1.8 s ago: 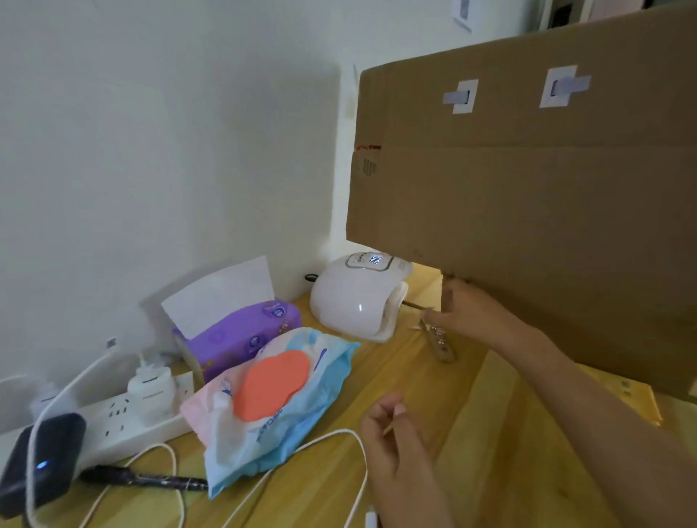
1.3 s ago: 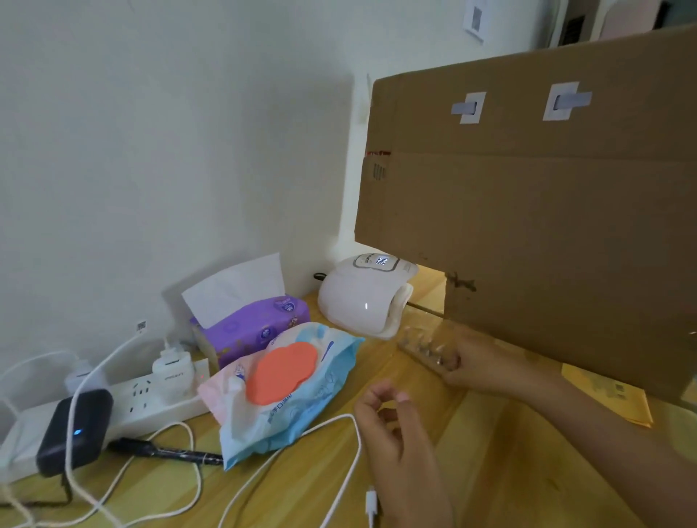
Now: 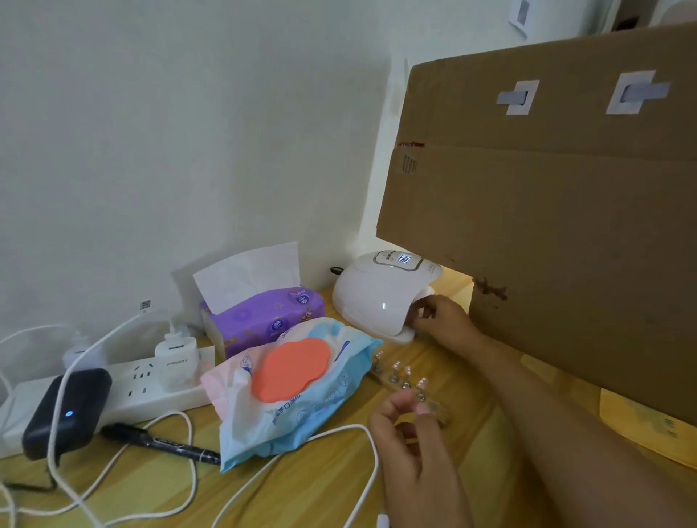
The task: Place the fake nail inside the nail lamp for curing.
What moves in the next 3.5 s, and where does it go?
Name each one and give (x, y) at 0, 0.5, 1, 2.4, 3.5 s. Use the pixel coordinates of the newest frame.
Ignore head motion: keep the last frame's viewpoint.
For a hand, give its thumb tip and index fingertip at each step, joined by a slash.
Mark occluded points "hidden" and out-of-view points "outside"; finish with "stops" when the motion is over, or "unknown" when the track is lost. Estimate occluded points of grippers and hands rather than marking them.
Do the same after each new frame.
clear nail holder strip: hidden (451, 321) (444, 315) (448, 280) hidden
clear nail holder strip: hidden hidden hidden (458, 314) (440, 291)
left hand: (417, 401)/(418, 396) (419, 400)/(419, 393) (422, 401)/(426, 394) (441, 410)/(450, 407) (440, 404)/(453, 403)
right hand: (407, 316)/(410, 313) (458, 343)/(477, 337) (449, 324)/(446, 342) (447, 327)/(469, 338) (448, 387)/(431, 380)

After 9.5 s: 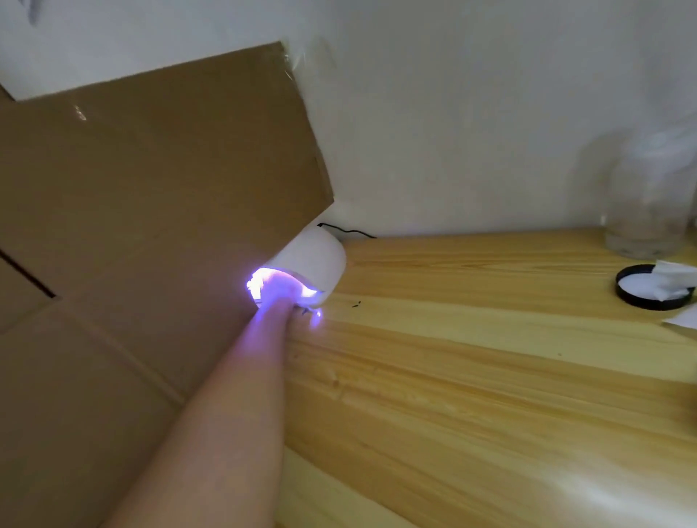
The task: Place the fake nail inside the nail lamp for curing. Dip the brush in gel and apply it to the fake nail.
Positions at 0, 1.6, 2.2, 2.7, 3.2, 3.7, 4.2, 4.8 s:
pink fake nail with white dots on a peg: hidden outside outside outside outside (668, 357) outside outside

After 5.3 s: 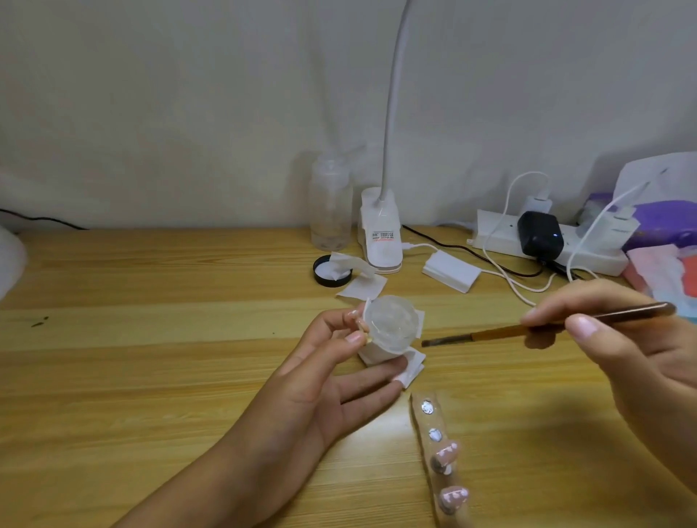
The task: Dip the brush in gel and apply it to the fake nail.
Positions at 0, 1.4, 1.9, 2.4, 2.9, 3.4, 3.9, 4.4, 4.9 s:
nail brush with brown handle: (548, 326) (535, 351) (532, 357) (537, 353) (532, 355) (541, 351) (538, 359) (521, 311) (541, 318)
pink fake nail with white dots on a peg: (354, 317) (414, 384) (415, 389) (417, 391) (421, 398) (420, 387) (416, 388) (430, 375) (441, 400)
left hand: (371, 342)/(372, 332) (413, 408)/(405, 393) (418, 412)/(411, 399) (416, 412)/(411, 401) (422, 421)/(416, 404) (422, 410)/(412, 396) (417, 407)/(410, 395) (445, 400)/(433, 387) (439, 413)/(440, 407)
right hand: (570, 313)/(530, 311) (549, 335)/(550, 347) (550, 346)/(549, 354) (555, 337)/(545, 331) (552, 338)/(541, 331) (559, 336)/(554, 320) (566, 348)/(560, 339) (585, 306)/(528, 307) (570, 316)/(539, 314)

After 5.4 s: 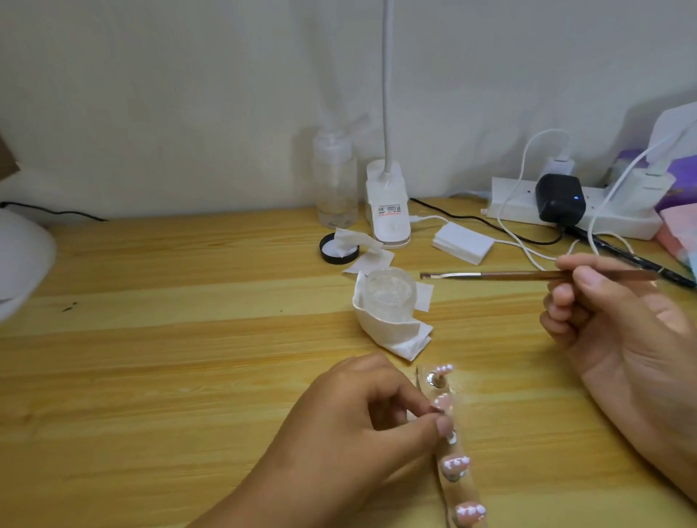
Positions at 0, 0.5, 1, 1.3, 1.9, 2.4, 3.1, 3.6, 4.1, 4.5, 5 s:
nail brush with brown handle: (539, 275) (483, 221) (431, 238) (518, 250) (575, 272) (535, 313) (545, 308) (533, 315) (541, 300) (533, 308) (526, 344)
pink fake nail with white dots on a peg: (442, 403) (370, 307) (360, 306) (357, 306) (382, 315) (410, 346) stops
left hand: (463, 427)/(446, 415) (369, 333)/(376, 313) (358, 327)/(369, 316) (354, 329)/(371, 314) (384, 338)/(392, 320) (405, 365)/(413, 351) (409, 366)/(418, 354) (423, 378)/(411, 369) (417, 375)/(416, 362) (418, 368)/(423, 361) (410, 362)/(416, 359)
right hand: (584, 277)/(562, 265) (509, 184)/(475, 201) (438, 213)/(424, 233) (555, 230)/(517, 235) (628, 251)/(590, 250) (577, 297)/(569, 301) (586, 292)/(568, 297) (571, 299)/(558, 310) (597, 277)/(568, 291) (603, 277)/(556, 292) (583, 306)/(552, 322)

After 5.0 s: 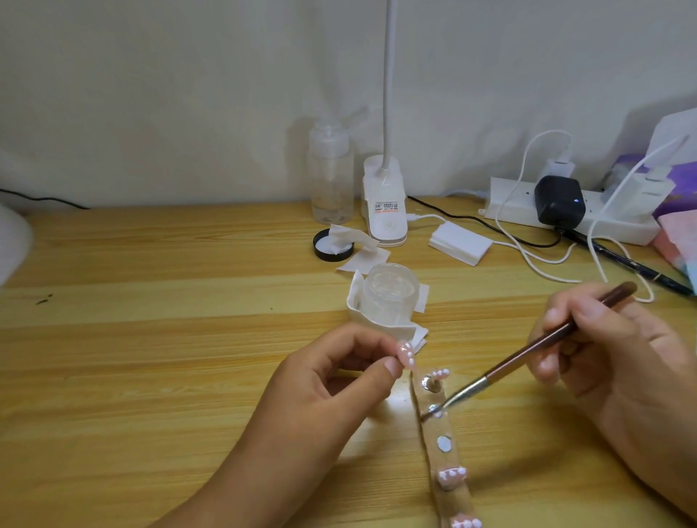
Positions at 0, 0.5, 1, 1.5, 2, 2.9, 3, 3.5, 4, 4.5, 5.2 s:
nail brush with brown handle: (529, 352) (546, 307) (533, 324) (546, 316) (536, 327) (535, 324) (536, 314) (545, 312) (537, 324) (536, 323) (552, 297)
pink fake nail with white dots on a peg: (406, 355) (408, 349) (406, 360) (411, 357) (414, 372) (417, 367) (418, 364) (413, 354) (409, 353) (407, 355) (441, 411)
left hand: (407, 368)/(413, 364) (417, 380)/(413, 358) (410, 381)/(413, 373) (410, 378)/(409, 369) (410, 392)/(412, 377) (420, 386)/(417, 375) (413, 382)/(418, 375) (408, 376)/(411, 370) (407, 376)/(409, 370) (403, 375)/(406, 372) (462, 440)/(451, 423)
right hand: (593, 313)/(556, 329) (580, 293)/(573, 298) (575, 312)/(560, 316) (579, 298)/(580, 308) (569, 307)/(559, 312) (572, 305)/(562, 309) (563, 289)/(564, 303) (577, 296)/(574, 307) (577, 309)/(567, 313) (577, 311)/(562, 314) (584, 282)/(586, 293)

